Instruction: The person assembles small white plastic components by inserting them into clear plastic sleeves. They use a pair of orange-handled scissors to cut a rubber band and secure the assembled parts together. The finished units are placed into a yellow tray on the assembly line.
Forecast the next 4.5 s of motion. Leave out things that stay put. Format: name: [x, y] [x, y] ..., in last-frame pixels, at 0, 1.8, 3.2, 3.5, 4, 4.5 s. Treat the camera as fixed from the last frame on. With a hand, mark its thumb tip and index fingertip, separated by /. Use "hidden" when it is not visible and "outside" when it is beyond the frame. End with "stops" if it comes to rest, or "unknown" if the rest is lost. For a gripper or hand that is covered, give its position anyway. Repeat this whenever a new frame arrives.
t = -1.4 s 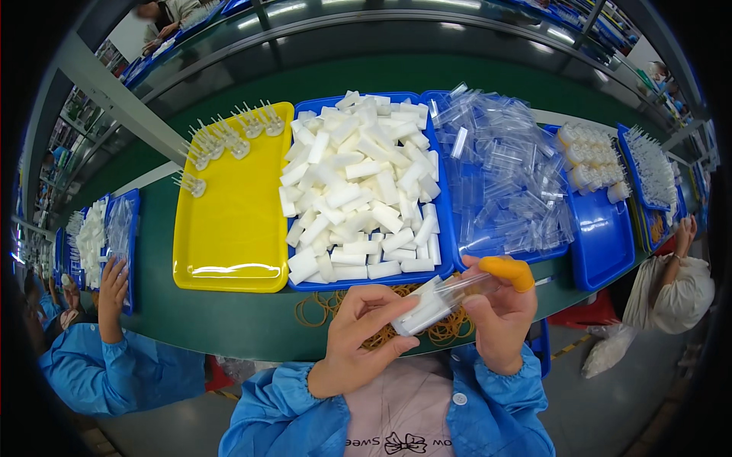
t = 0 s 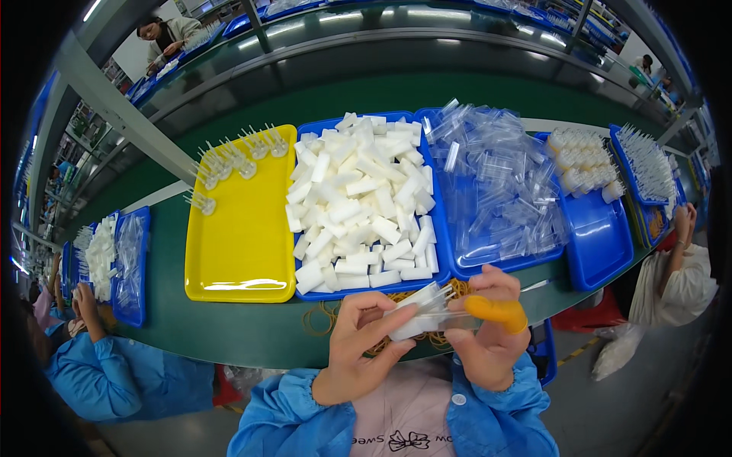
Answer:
pronged holder bundled with white foam pieces: [416, 313] [344, 321] [335, 322] [374, 341] [357, 323] [348, 304]
yellow rubber band: hidden hidden [382, 360] [416, 354] [381, 327] [348, 300]
left hand: [413, 349]/[409, 308] [334, 321]/[363, 301] [339, 337]/[360, 306] [409, 361]/[399, 292] [394, 356]/[381, 286] [323, 288]/[365, 265]
right hand: [441, 333]/[465, 300] [514, 289]/[522, 283] [424, 382]/[421, 364] [474, 349]/[457, 304] [463, 331]/[478, 297] [532, 324]/[545, 295]

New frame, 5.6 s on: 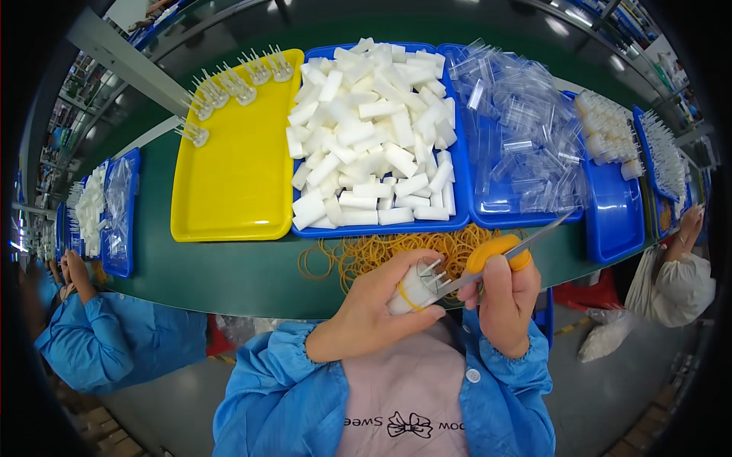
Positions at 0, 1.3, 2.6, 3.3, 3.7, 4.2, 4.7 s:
pronged holder bundled with white foam pieces: [414, 290] [406, 273] [403, 298] [409, 294] [408, 301] [407, 301] [414, 299]
yellow rubber band: [408, 299] [399, 283] [402, 308] [406, 302] [406, 306] [405, 304] [413, 303]
metal tweezers: [503, 256] [494, 227] [529, 226] [505, 217] [509, 219] [503, 222] [497, 224]
left hand: [436, 315]/[433, 257] [428, 290]/[422, 237] [392, 281]/[434, 279] [386, 258]/[436, 276] [388, 253]/[439, 280] [383, 248]/[437, 276] [400, 285]/[438, 281]
right hand: [492, 255]/[471, 261] [474, 229]/[455, 236] [488, 238]/[463, 241] [483, 220]/[464, 223] [483, 226]/[463, 229] [477, 231]/[458, 233] [474, 230]/[454, 233]

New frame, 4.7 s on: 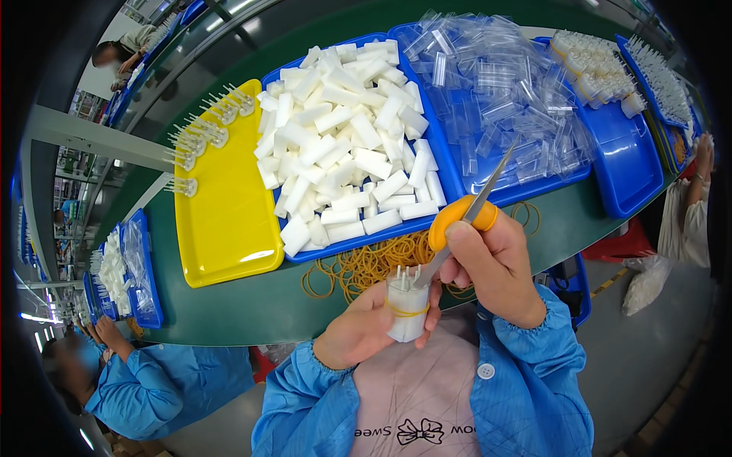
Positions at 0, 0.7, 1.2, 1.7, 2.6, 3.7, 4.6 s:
pronged holder bundled with white foam pieces: [408, 307] [414, 322] [404, 294] [432, 278] [452, 299] [445, 293] [442, 291]
yellow rubber band: [408, 312] [414, 333] [402, 292] [430, 274] [453, 291] [445, 293] [443, 290]
metal tweezers: [467, 219] [442, 229] [589, 211] hidden hidden hidden hidden
left hand: [386, 299]/[436, 282] [410, 336]/[452, 300] [360, 282]/[434, 251] [405, 257]/[446, 245] [435, 286]/[466, 262] [432, 291]/[449, 254] [433, 292]/[453, 257]
right hand: [452, 226]/[434, 232] [435, 247]/[423, 268] [564, 202]/[561, 185] [475, 320]/[492, 228] [451, 333]/[461, 254] [442, 324]/[454, 255] [440, 323]/[453, 260]

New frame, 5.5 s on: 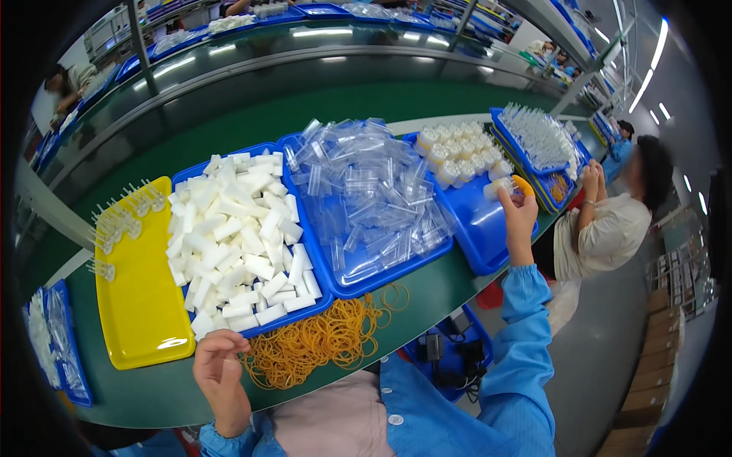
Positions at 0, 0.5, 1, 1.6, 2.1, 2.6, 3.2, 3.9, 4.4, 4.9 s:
pronged holder bundled with white foam pieces: [500, 190] [493, 175] stops
clear pronged plastic holder: [105, 271] [105, 271] [105, 271] [92, 277] [135, 314] [266, 390] [288, 379] [251, 361] [258, 361] [264, 363]
white foam piece: hidden hidden hidden hidden [316, 252] [338, 322] [308, 328] [256, 353] [263, 359] [273, 366]
white foam piece: hidden hidden hidden hidden hidden hidden hidden hidden [269, 286] [268, 332]
left hand: [237, 358]/[231, 343] [189, 348]/[187, 343] [126, 271]/[115, 255] [89, 272]/[88, 269] [144, 319]/[136, 310] [263, 417]/[257, 402] [277, 403]/[272, 389] [252, 383]/[236, 372] [250, 383]/[244, 371] [260, 389]/[251, 375]
right hand: [500, 191]/[513, 179] [502, 174]/[517, 162] [339, 243]/[325, 235] [292, 226]/[284, 201] [322, 244]/[317, 237] [341, 314]/[336, 298] [312, 313]/[304, 302] [276, 323]/[269, 304] [271, 281]/[264, 261] [271, 318]/[269, 312]

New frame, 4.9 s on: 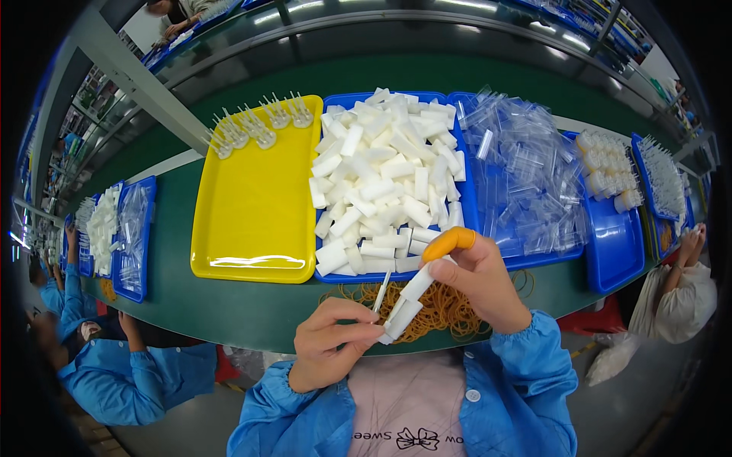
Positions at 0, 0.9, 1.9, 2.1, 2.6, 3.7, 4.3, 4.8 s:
clear pronged plastic holder: [392, 313] [373, 292] [381, 293] [380, 293] [377, 303] [357, 292] [388, 290] [386, 300]
white foam piece: [419, 283] [373, 283] hidden hidden hidden hidden hidden hidden
white foam piece: hidden hidden [393, 235] [391, 245] [375, 299] [272, 208] stops
white foam piece: hidden hidden hidden hidden hidden [421, 198] [393, 247] [400, 288]
left hand: [375, 339]/[377, 323] [360, 316]/[353, 301] [360, 318]/[362, 307] [370, 317]/[376, 306] [373, 330]/[377, 319] [343, 315]/[344, 300] [374, 324]/[382, 315] [377, 322]/[373, 311]
right hand: [429, 270]/[426, 262] [407, 255]/[401, 230] [414, 226]/[403, 198] [435, 220]/[431, 186] [432, 259]/[428, 239] [410, 204]/[400, 184] [390, 237]/[381, 218] [398, 278]/[398, 271]

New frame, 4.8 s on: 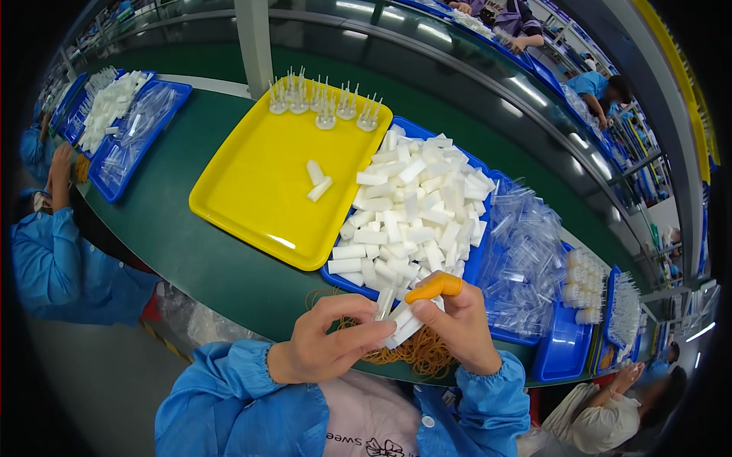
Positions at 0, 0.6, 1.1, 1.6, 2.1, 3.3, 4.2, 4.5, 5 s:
clear pronged plastic holder: [399, 320] [401, 316] [375, 304] [391, 314] [388, 311] [387, 306] [388, 316] [386, 312] [393, 308]
white foam piece: hidden hidden hidden [420, 262] [414, 284] hidden hidden hidden hidden
left hand: [375, 336]/[390, 326] [370, 336]/[375, 321] [352, 322]/[359, 309] [361, 333]/[373, 323] [363, 333]/[376, 324] [372, 338]/[373, 263] [359, 297]/[400, 290] [363, 299]/[401, 300] [370, 295]/[406, 292]
right hand: [413, 305]/[412, 299] [419, 288]/[411, 282] [403, 240]/[404, 221] [430, 252]/[419, 235] [423, 267]/[416, 262] [399, 323]/[406, 302] [410, 322]/[410, 288] [401, 351]/[413, 283] [397, 341]/[405, 294]

